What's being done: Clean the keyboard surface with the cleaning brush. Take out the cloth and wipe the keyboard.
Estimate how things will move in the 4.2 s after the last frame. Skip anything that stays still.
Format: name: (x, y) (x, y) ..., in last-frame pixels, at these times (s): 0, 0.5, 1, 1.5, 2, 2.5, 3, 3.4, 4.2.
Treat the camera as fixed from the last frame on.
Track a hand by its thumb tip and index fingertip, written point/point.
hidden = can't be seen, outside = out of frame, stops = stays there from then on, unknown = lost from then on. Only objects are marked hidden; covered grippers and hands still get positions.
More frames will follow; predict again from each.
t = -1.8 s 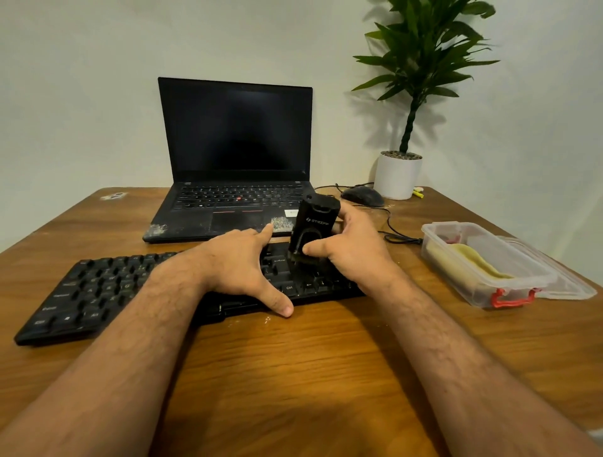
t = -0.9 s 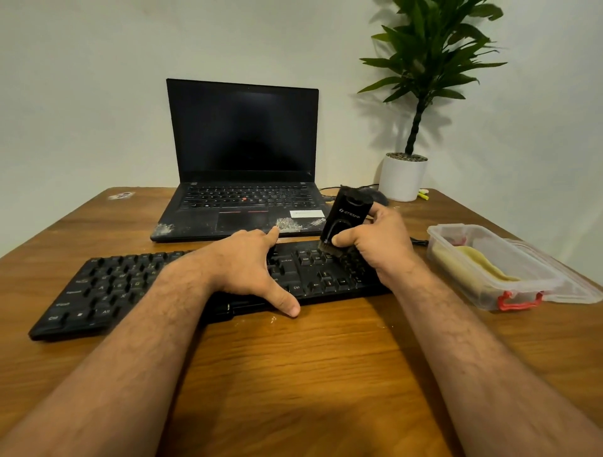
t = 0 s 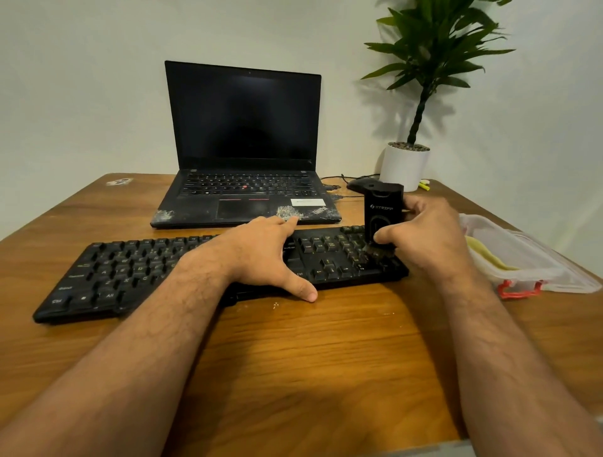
black cleaning brush: (383, 216) (374, 214) (368, 204) (367, 200) (402, 209) (458, 297) (473, 310) stops
yellow cloth: (486, 258) (486, 258) (486, 258) (486, 258) (486, 258) (486, 258) (486, 258) (486, 258) (499, 216)
left hand: (315, 298)/(297, 215) (313, 298)/(298, 215) (314, 300)/(299, 215) (324, 293)/(299, 214) (362, 256)/(356, 207) (377, 276)/(396, 224) (431, 273)/(441, 225) (414, 253)/(422, 209) (427, 257)/(436, 209)
right hand: (371, 237)/(380, 204) (365, 235)/(371, 202) (362, 219)/(368, 189) (357, 212)/(384, 176) (395, 219)/(437, 165) (463, 289)/(462, 243) (486, 298)/(492, 301) (493, 234)/(483, 226) (500, 212)/(489, 201)

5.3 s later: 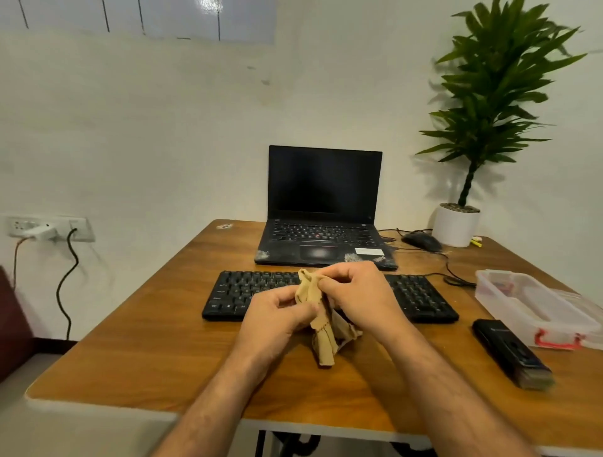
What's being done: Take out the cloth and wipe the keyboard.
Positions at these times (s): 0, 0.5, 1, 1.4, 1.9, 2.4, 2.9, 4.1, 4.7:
yellow cloth: (323, 318) (312, 310) (291, 331) (295, 311) (303, 295) (300, 264) (294, 292) (248, 254) (211, 304)
left hand: (313, 308)/(324, 299) (302, 272)/(301, 292) (303, 281)/(309, 261) (264, 232)/(305, 277) (297, 259)/(309, 275) (276, 272)/(280, 239) (267, 292)/(267, 278) (213, 270)/(215, 274) (217, 274)/(224, 271)
right hand: (315, 277)/(306, 273) (328, 255)/(314, 254) (307, 345)/(287, 326) (296, 294)/(287, 293) (306, 284)/(299, 278) (332, 269)/(335, 263) (307, 282)/(307, 254) (256, 254)/(243, 259) (234, 310)/(201, 313)

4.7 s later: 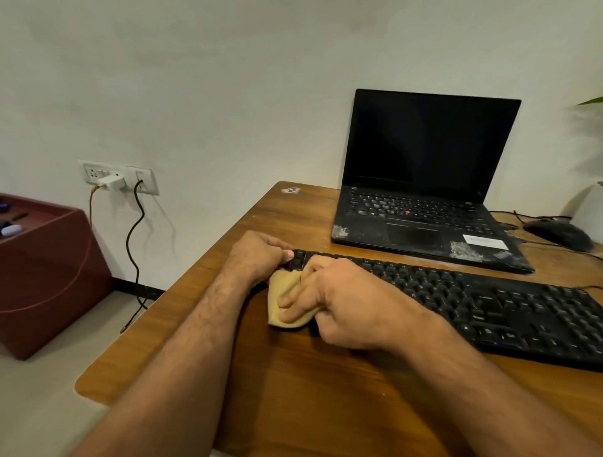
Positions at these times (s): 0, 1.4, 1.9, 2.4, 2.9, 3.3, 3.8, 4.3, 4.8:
yellow cloth: (287, 300) (305, 257) (301, 276) (337, 262) (312, 272) (332, 254) (371, 234) (318, 277) (323, 291)
left hand: (288, 252)/(296, 249) (286, 250)/(297, 249) (288, 251)/(299, 248) (291, 249)/(298, 248) (293, 251)/(301, 249) (293, 251)/(300, 249) (293, 250)/(299, 249) (300, 250)/(301, 233) (334, 337)/(299, 227)
right hand: (316, 310)/(274, 309) (329, 264)/(294, 248) (329, 288)/(289, 283) (368, 264)/(330, 254) (307, 284)/(294, 271) (343, 235)/(330, 222) (383, 215)/(373, 201) (322, 287)/(304, 274) (355, 296)/(311, 293)

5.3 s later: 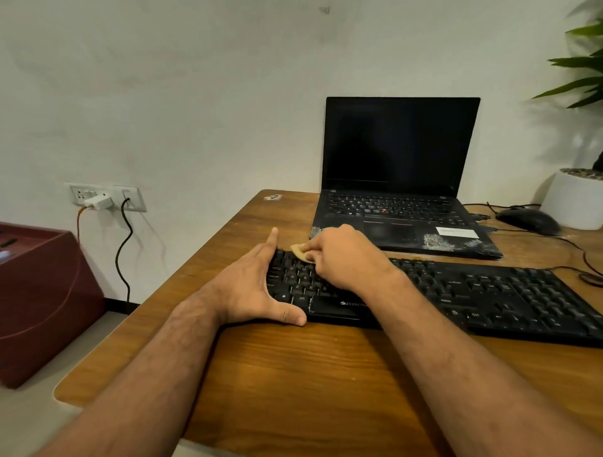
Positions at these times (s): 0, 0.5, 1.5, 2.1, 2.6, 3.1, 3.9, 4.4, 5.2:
yellow cloth: (301, 252) (294, 260) (292, 259) (330, 243) (299, 262) (302, 276) (307, 257) (300, 259) (319, 281)
left hand: (309, 319)/(277, 225) (309, 323)/(277, 223) (312, 320)/(282, 225) (316, 323)/(283, 221) (316, 325)/(286, 222) (314, 323)/(283, 224) (324, 324)/(297, 219) (323, 329)/(299, 219) (322, 326)/(291, 218)
right hand: (309, 252)/(299, 247) (304, 257)/(286, 247) (302, 258)/(286, 249) (340, 242)/(335, 243) (314, 269)/(291, 252) (330, 298)/(284, 290) (319, 256)/(302, 246) (312, 259)/(297, 255) (354, 293)/(307, 291)

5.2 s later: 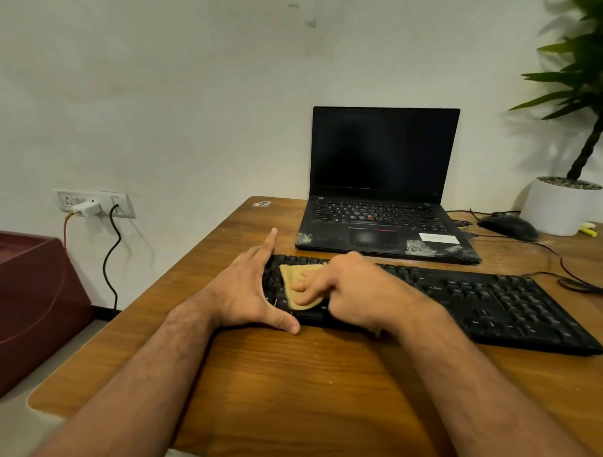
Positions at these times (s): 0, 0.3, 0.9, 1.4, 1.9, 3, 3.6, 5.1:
yellow cloth: (301, 285) (294, 268) (342, 243) (297, 266) (294, 288) (338, 252) (293, 286) (331, 256)
left hand: (302, 331)/(275, 224) (305, 322)/(279, 223) (302, 331)/(281, 225) (304, 332)/(280, 226) (303, 331)/(280, 227) (302, 327)/(280, 228) (302, 331)/(279, 228) (311, 328)/(294, 227)
right hand: (334, 297)/(289, 296) (303, 266)/(285, 252) (351, 232)/(356, 233) (289, 267)/(282, 253) (323, 301)/(280, 298) (352, 256)/(334, 240) (316, 299)/(276, 294) (346, 258)/(326, 246)

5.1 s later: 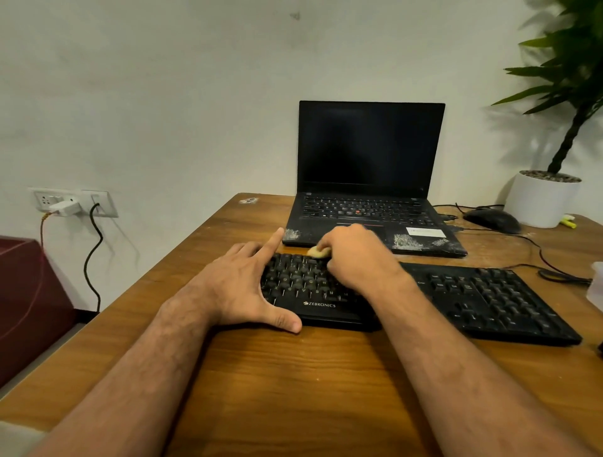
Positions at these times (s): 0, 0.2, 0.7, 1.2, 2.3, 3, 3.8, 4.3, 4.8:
yellow cloth: (319, 252) (309, 254) (289, 283) (329, 263) (358, 243) (293, 268) (321, 262) (341, 247) (356, 251)
left hand: (300, 325)/(281, 223) (300, 326)/(281, 223) (298, 329)/(281, 224) (299, 316)/(277, 225) (304, 328)/(284, 222) (303, 330)/(277, 225) (300, 325)/(280, 223) (308, 326)/(287, 226) (312, 332)/(294, 226)
right hand: (334, 254)/(314, 242) (325, 260)/(298, 240) (319, 295)/(272, 287) (355, 264)/(316, 260) (364, 237)/(365, 236) (321, 279)/(276, 261) (345, 267)/(308, 253) (358, 252)/(339, 239) (368, 259)/(350, 242)

